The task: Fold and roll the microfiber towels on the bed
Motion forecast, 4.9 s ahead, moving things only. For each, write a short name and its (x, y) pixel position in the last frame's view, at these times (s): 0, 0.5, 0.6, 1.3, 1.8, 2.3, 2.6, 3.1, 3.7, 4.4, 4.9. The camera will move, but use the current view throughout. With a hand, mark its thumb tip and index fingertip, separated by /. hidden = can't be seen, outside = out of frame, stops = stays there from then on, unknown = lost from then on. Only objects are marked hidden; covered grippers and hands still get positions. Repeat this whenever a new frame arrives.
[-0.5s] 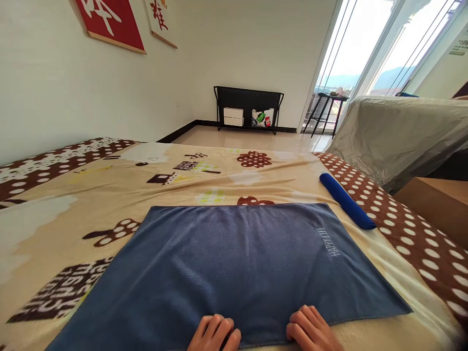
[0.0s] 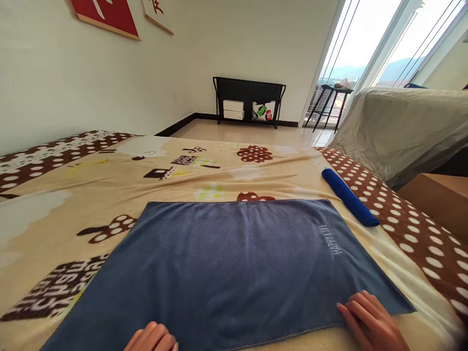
right hand: (338, 312)/(343, 319) (324, 241)/(325, 240) (316, 215)/(315, 209) (301, 210)/(300, 200) (311, 207)/(311, 199) (194, 224)/(192, 211) (186, 230)/(185, 214) (188, 306)/(182, 272) (172, 229)/(179, 211) (218, 239)/(219, 222) outside/(113, 338)

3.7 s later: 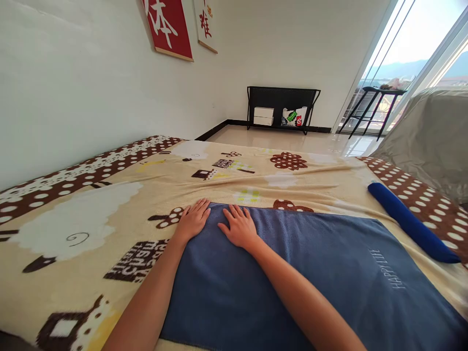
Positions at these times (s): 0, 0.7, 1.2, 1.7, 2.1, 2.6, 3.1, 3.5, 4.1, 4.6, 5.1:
left hand: (208, 211)/(211, 202) (210, 211)/(211, 201) (211, 211)/(211, 202) (177, 284)/(185, 255) (164, 310)/(170, 277) (197, 318)/(210, 287) (289, 342)/(316, 321) outside outside outside outside/(400, 332)
right hand: (219, 226)/(224, 210) (261, 243)/(260, 225) outside/(181, 313) (261, 298)/(249, 270) (275, 330)/(258, 295) (339, 347)/(321, 310) (348, 335)/(330, 301) unknown

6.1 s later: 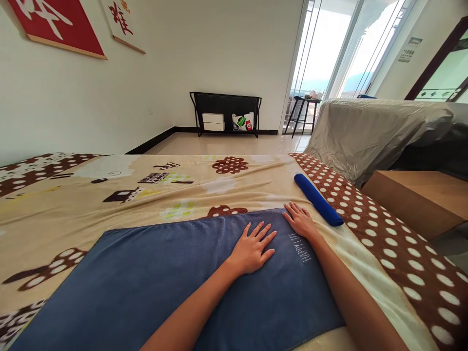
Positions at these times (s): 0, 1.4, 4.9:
left hand: (275, 252)/(279, 234) outside/(288, 336) (228, 215)/(224, 210)
right hand: (284, 215)/(285, 206) (230, 237)/(226, 224) unknown

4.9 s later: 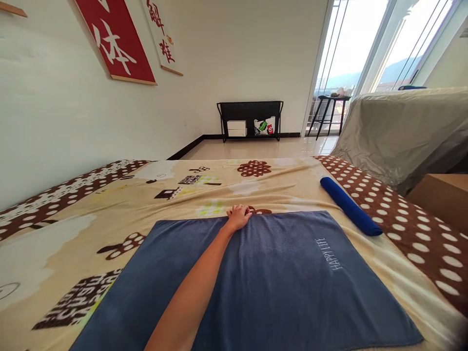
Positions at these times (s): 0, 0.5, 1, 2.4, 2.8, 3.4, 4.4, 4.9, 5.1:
gray-blue HAPPY LIFE microfiber towel: (240, 275) (247, 270) (278, 206) hidden (263, 284) (266, 274) stops
left hand: (253, 214)/(249, 209) (227, 171)/(227, 174) (117, 89)/(115, 96) unknown

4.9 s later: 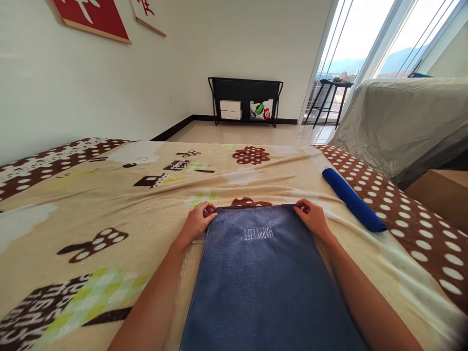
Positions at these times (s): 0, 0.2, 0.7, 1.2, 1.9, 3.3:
left hand: (217, 214)/(215, 211) (217, 214)/(215, 212) (216, 210)/(213, 210) (218, 207)/(215, 209) (240, 216)/(243, 202) (206, 303)/(221, 279)
right hand: (296, 207)/(296, 208) (298, 205)/(298, 208) (297, 209)/(299, 212) (295, 204)/(299, 207) (268, 225)/(266, 204) (298, 302)/(295, 269)

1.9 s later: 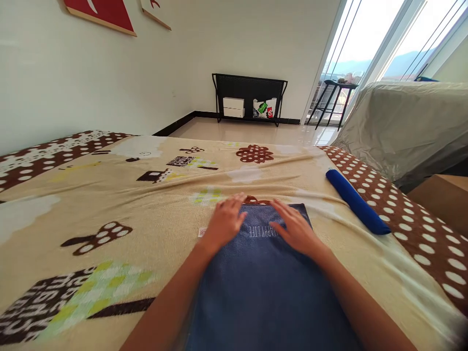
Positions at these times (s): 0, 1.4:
left hand: (245, 214)/(247, 200) (211, 299)/(226, 276)
right hand: (273, 223)/(271, 203) (303, 301)/(300, 268)

